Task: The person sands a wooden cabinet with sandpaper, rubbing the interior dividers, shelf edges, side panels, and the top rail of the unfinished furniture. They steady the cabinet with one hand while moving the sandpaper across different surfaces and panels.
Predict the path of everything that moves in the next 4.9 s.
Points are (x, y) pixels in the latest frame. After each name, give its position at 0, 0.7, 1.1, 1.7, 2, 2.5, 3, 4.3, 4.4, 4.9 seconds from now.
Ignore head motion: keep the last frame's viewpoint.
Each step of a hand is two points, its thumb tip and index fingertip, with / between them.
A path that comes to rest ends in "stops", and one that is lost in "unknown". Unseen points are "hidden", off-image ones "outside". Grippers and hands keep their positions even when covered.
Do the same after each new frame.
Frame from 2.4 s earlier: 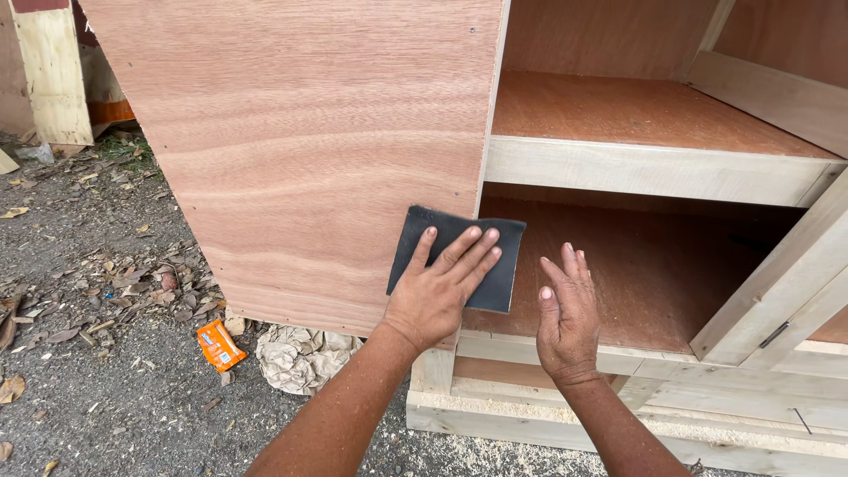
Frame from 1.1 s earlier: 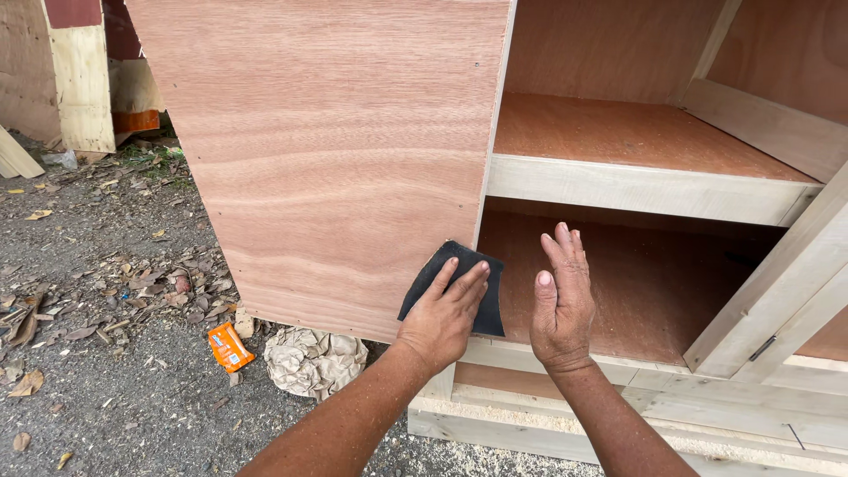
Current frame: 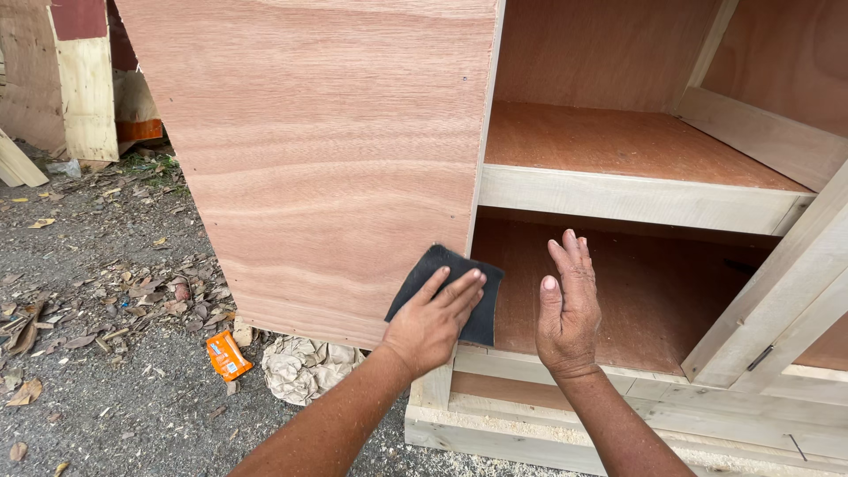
dark gray sandpaper sheet: (447, 295) (466, 230) (444, 331) (440, 349) (447, 312) (455, 312) (445, 333) (481, 378) (511, 386) (530, 391)
left hand: (459, 331)/(479, 289) (478, 272)/(480, 229) (458, 358)/(473, 320) (442, 371)/(474, 343) (451, 344)/(482, 306) (455, 339)/(486, 305) (443, 356)/(477, 328) (469, 361)/(482, 355) (497, 366)/(507, 358) (507, 376)/(521, 372)
right hand: (549, 276)/(551, 243) (553, 280)/(555, 247) (555, 296)/(556, 264) (553, 307)/(557, 277) (548, 310)/(552, 281) (542, 315)/(547, 285) (541, 321)/(546, 293) (602, 339)/(604, 312) (610, 340)/(612, 312) (636, 338)/(632, 312)

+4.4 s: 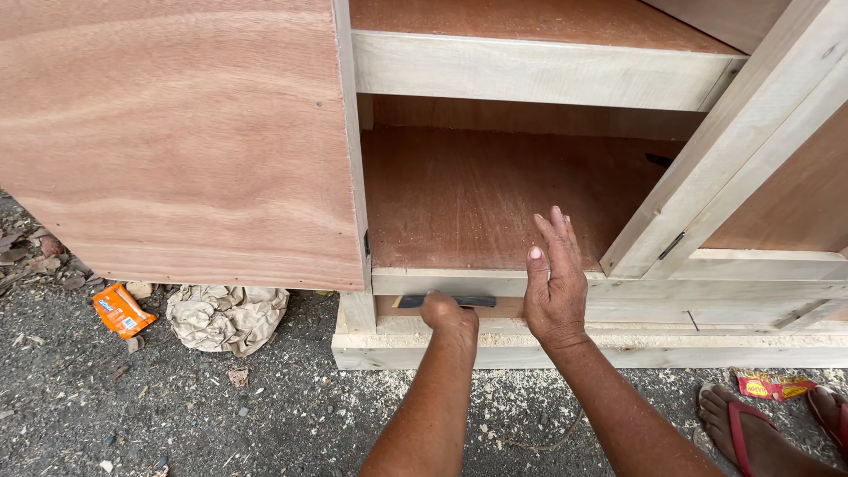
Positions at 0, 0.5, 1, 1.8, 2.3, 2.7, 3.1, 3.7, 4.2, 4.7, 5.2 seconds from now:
dark gray sandpaper sheet: (445, 301) (464, 303) (476, 307) (425, 305) (404, 318) (405, 337) (478, 345) (435, 357) (464, 345) (491, 352) (482, 356)
left hand: (429, 284)/(441, 275) (441, 293)/(456, 286) (451, 301)/(470, 288) (402, 303)/(421, 288) (382, 314)/(400, 299) (413, 365)/(418, 317) (477, 370)/(504, 339) (433, 379)/(461, 341) (460, 365)/(487, 330) (489, 379)/(512, 349) (489, 386)/(501, 345)
right hand: (535, 246)/(538, 217) (559, 241)/(558, 215) (571, 243)/(568, 219) (538, 255)/(535, 233) (528, 253)/(527, 233) (533, 253)/(540, 224) (525, 274)/(528, 246) (522, 276)/(525, 247) (522, 273)/(525, 244) (514, 276)/(519, 246) (513, 274)/(519, 242)

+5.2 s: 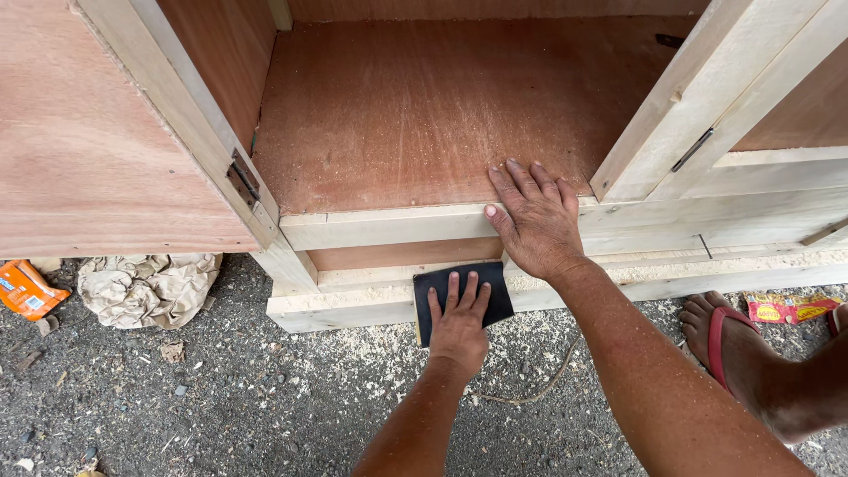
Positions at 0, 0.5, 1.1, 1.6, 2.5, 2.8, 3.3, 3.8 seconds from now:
dark gray sandpaper sheet: (462, 299) (428, 281) (494, 271) (525, 265) (508, 275) (511, 284) (510, 274) (396, 253)
left hand: (471, 331)/(483, 286) (458, 279)/(422, 262) (513, 263)/(505, 254) (512, 256)/(521, 254) (511, 260)/(513, 263) (511, 261)/(518, 258) (492, 251)/(507, 241) (369, 259)/(385, 241)
right hand: (488, 207)/(495, 167) (507, 193)/(499, 170) (505, 186)/(493, 171) (501, 192)/(492, 172) (502, 190)/(492, 174) (505, 188)/(495, 172) (510, 185)/(500, 168) (513, 185)/(509, 162)

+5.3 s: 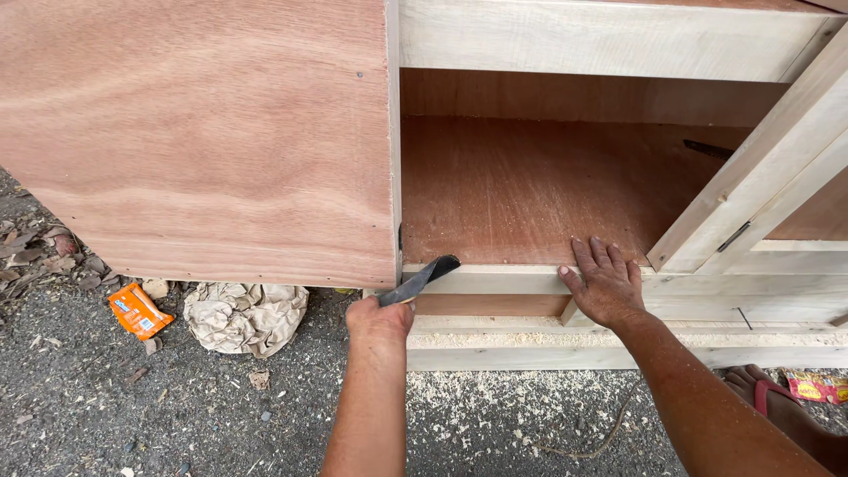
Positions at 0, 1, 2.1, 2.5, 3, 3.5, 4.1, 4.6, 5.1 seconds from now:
dark gray sandpaper sheet: (417, 281) (416, 283) (330, 284) (376, 288) (333, 273) (312, 283) (340, 189) (399, 153) (419, 147)
left hand: (357, 291)/(370, 266) (362, 297)/(384, 274) (310, 282)/(334, 275) (350, 280)/(369, 286) (364, 264)/(329, 268) (339, 275)/(308, 286) (389, 213)/(352, 180) (422, 199)/(434, 140) (426, 191)/(448, 131)
right hand: (555, 264)/(572, 231) (494, 272)/(505, 234) (458, 276)/(458, 244) (457, 277)/(457, 247) (455, 280)/(455, 249) (455, 283)/(449, 253) stops

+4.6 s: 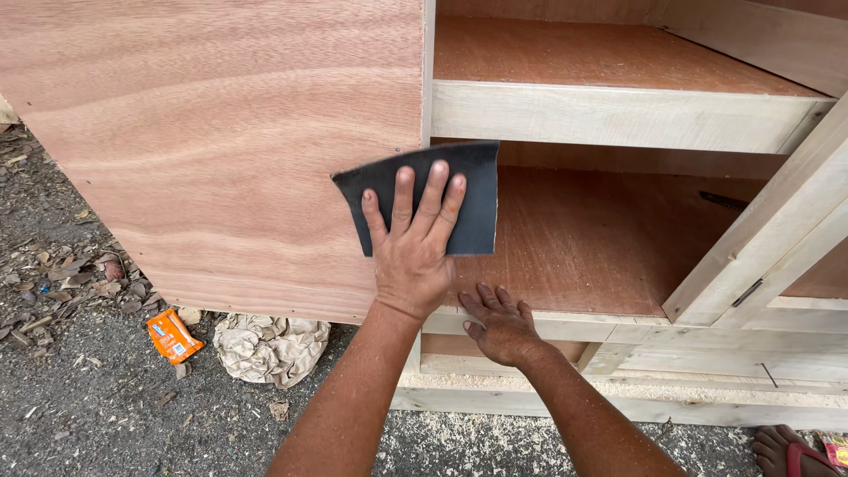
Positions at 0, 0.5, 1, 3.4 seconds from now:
dark gray sandpaper sheet: (424, 199) (442, 195) (449, 98) hidden
left hand: (443, 241)/(456, 189) (448, 235)/(470, 181) (460, 156)/(478, 91) unknown
right hand: (465, 324)/(463, 295) (467, 319)/(467, 296) (527, 167)/(490, 174) unknown

